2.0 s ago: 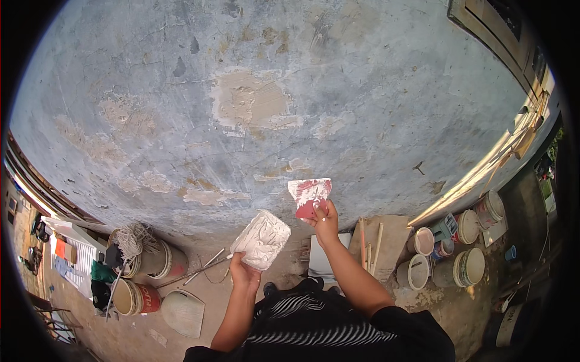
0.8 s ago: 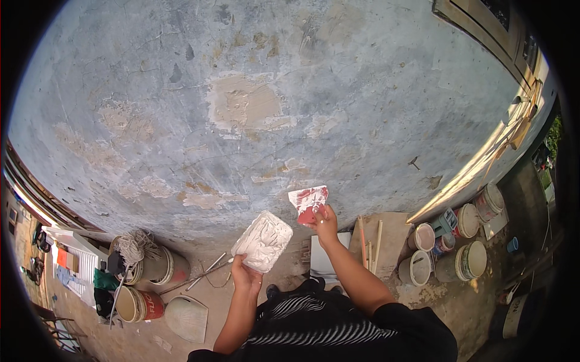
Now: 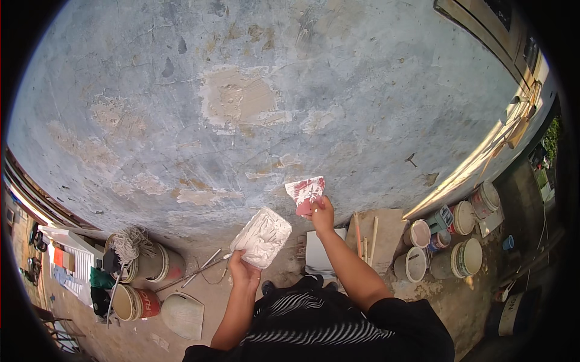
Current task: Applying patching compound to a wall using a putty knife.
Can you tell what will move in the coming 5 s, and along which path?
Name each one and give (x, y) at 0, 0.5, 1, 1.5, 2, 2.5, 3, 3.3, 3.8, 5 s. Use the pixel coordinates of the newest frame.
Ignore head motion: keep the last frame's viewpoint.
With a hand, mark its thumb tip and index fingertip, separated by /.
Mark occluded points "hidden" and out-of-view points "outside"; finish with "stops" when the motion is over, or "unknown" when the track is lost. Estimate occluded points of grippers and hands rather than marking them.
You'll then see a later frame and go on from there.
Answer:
white plastic tray of patching compound: (261, 237) (261, 239) (259, 240) (256, 240) (256, 240) (256, 240) (258, 240) (256, 242) (270, 238) (322, 222)
red putty knife: (305, 194) (302, 190) (304, 175) (302, 186) (304, 185) (299, 198) (297, 189) (301, 205) (307, 217) (359, 236)
right hand: (312, 200)/(313, 199) (309, 191)/(307, 190) (316, 174)/(313, 174) (311, 183)/(310, 182) (313, 194)/(311, 190) (303, 204)/(303, 204) (303, 196)/(303, 196) (308, 213)/(308, 212) (318, 227)/(320, 225) (376, 248)/(366, 243)

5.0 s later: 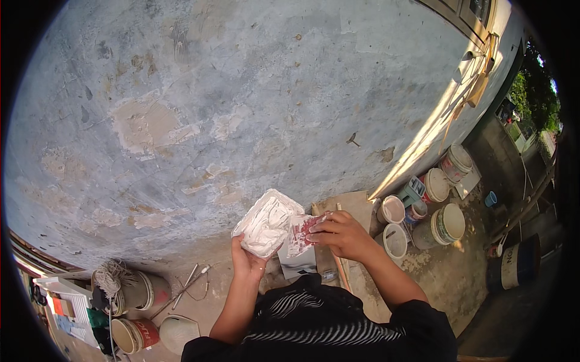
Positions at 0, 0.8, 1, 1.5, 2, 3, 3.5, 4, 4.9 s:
white plastic tray of patching compound: (267, 223) (288, 215) (287, 216) (267, 211) (273, 209) (236, 234) (240, 230) hidden hidden
red putty knife: (304, 232) (317, 227) (312, 230) (327, 223) (318, 216) (297, 192) (291, 186) (303, 178) (287, 177)
left hand: (243, 233)/(257, 220) (271, 239)/(272, 218) (273, 242)/(272, 219) (254, 240)/(250, 216) (255, 230)/(257, 210) (223, 259)/(223, 237) (227, 254)/(226, 232) unknown
right hand: (326, 241)/(311, 238) (333, 229)/(326, 223) (324, 232)/(318, 230) (341, 227)/(337, 223) (334, 219)/(331, 213) (309, 183)/(306, 186) (304, 177)/(303, 182) (311, 173)/(312, 174) (296, 171)/(299, 170)

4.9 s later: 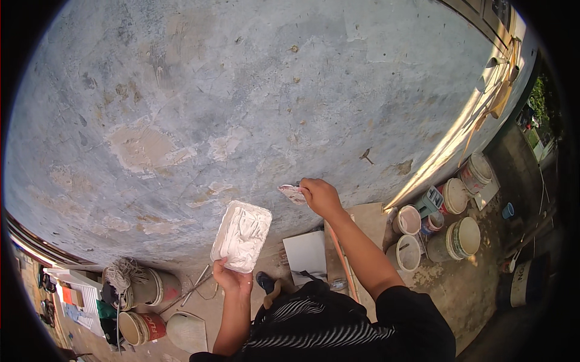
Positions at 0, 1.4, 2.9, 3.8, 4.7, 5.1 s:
red putty knife: (295, 193) (312, 192) (311, 196) (312, 191) (313, 196) (306, 207)
right hand: (304, 187)/(307, 186) (321, 188)/(326, 187) (320, 191)/(324, 191) (320, 185)/(324, 184) (317, 186)/(322, 186) (313, 199)/(315, 198)

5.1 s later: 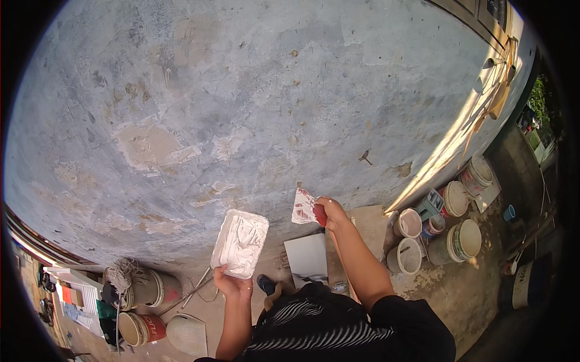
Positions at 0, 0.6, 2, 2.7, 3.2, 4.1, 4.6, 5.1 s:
red putty knife: (307, 208) (309, 205) (314, 197) (312, 195) (300, 210) (307, 202) (317, 199) (325, 189)
right hand: (314, 201)/(316, 200) (315, 200)/(314, 196) (324, 196)/(326, 193) (323, 196)/(323, 192) (309, 207)/(307, 203) (319, 198)/(318, 198) (327, 194)/(327, 194) (334, 188)/(334, 187)

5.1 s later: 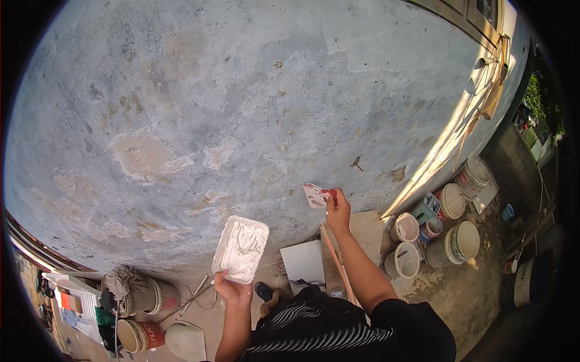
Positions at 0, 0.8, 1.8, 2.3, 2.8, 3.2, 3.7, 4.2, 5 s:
white plastic tray of patching compound: (241, 249) hidden hidden (257, 246) (240, 248) (248, 248) (241, 253) stops
red putty knife: (318, 195) (337, 196) (330, 196) (310, 204) (325, 204) (323, 205) (329, 207) (322, 200) (307, 207)
right hand: (327, 195)/(327, 193) (348, 198)/(349, 195) (340, 192)/(344, 189) (321, 195)/(322, 192) (338, 201)/(337, 198) (337, 202)/(336, 198) (339, 203)/(339, 201) (336, 198)/(335, 197) (315, 206)/(309, 203)

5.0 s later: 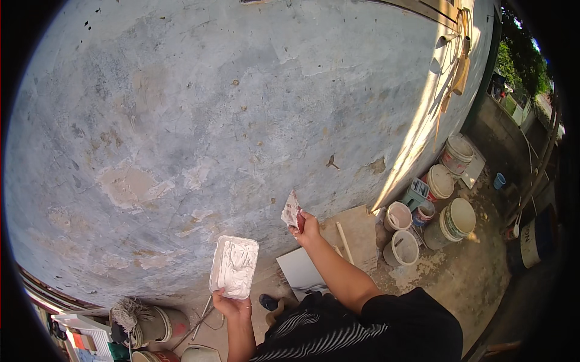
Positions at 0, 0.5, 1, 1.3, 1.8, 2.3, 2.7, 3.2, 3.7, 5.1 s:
white plastic tray of patching compound: (234, 267) (227, 270) (215, 281) (215, 282) (234, 265) (226, 270) (226, 268) (227, 272) (235, 267) (253, 253)
red putty knife: (293, 213) (283, 211) (283, 211) (311, 209) (298, 208) (297, 215) (293, 214) (315, 208) (314, 208) (265, 249)
left hand: (222, 290)/(221, 267) (217, 293)/(216, 271) (209, 305)/(205, 283) (208, 306)/(205, 284) (222, 288)/(222, 266) (217, 294)/(215, 270) (217, 293)/(214, 270) (218, 295)/(216, 273) (224, 290)/(223, 267) (225, 271)/(239, 253)
right hand: (301, 210)/(294, 209) (291, 213)/(283, 207) (291, 210)/(284, 206) (320, 206)/(312, 202) (306, 210)/(303, 202) (305, 214)/(296, 210) (301, 211)/(292, 207) (323, 207)/(315, 201) (323, 203)/(314, 203) (290, 255)/(279, 249)

